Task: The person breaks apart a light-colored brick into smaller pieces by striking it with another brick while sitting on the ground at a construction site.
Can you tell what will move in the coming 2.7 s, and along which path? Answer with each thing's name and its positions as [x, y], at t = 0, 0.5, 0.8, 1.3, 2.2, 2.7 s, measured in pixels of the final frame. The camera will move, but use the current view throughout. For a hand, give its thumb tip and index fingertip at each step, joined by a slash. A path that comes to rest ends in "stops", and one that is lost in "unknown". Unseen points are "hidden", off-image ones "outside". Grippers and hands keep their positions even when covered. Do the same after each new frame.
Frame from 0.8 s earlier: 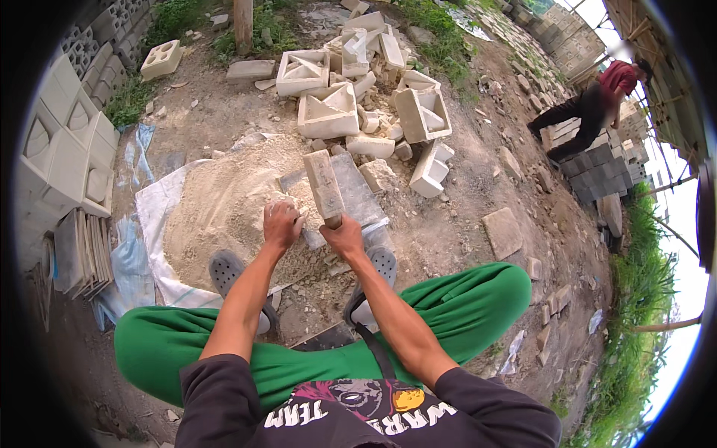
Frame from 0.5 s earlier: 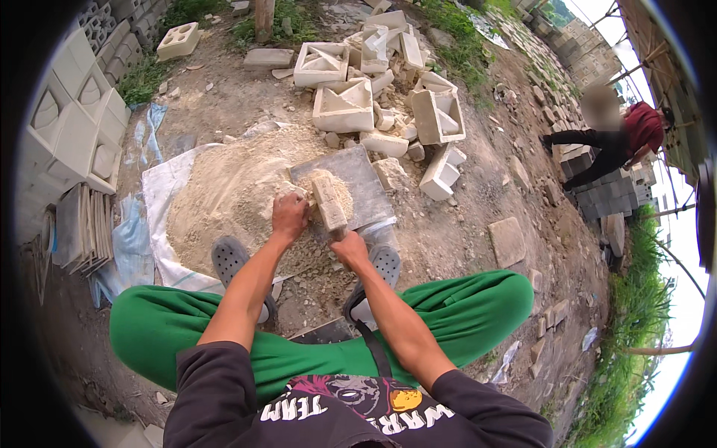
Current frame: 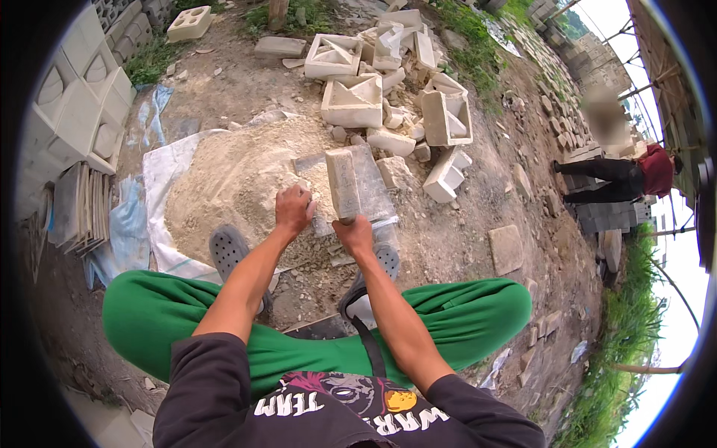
dusty block-headed mallet: [343, 185] [360, 185] [366, 193] [362, 174] [341, 197] [366, 192]
left hand: [316, 204]/[310, 199] [318, 198]/[310, 183] [330, 204]/[316, 184] [322, 208]/[316, 190] [315, 200]/[316, 198] [310, 208]/[312, 203]
right hand: [336, 222]/[344, 220] [348, 225]/[358, 225] [352, 228]/[360, 231] [349, 216]/[356, 218] [338, 231]/[346, 233] [353, 227]/[360, 229]

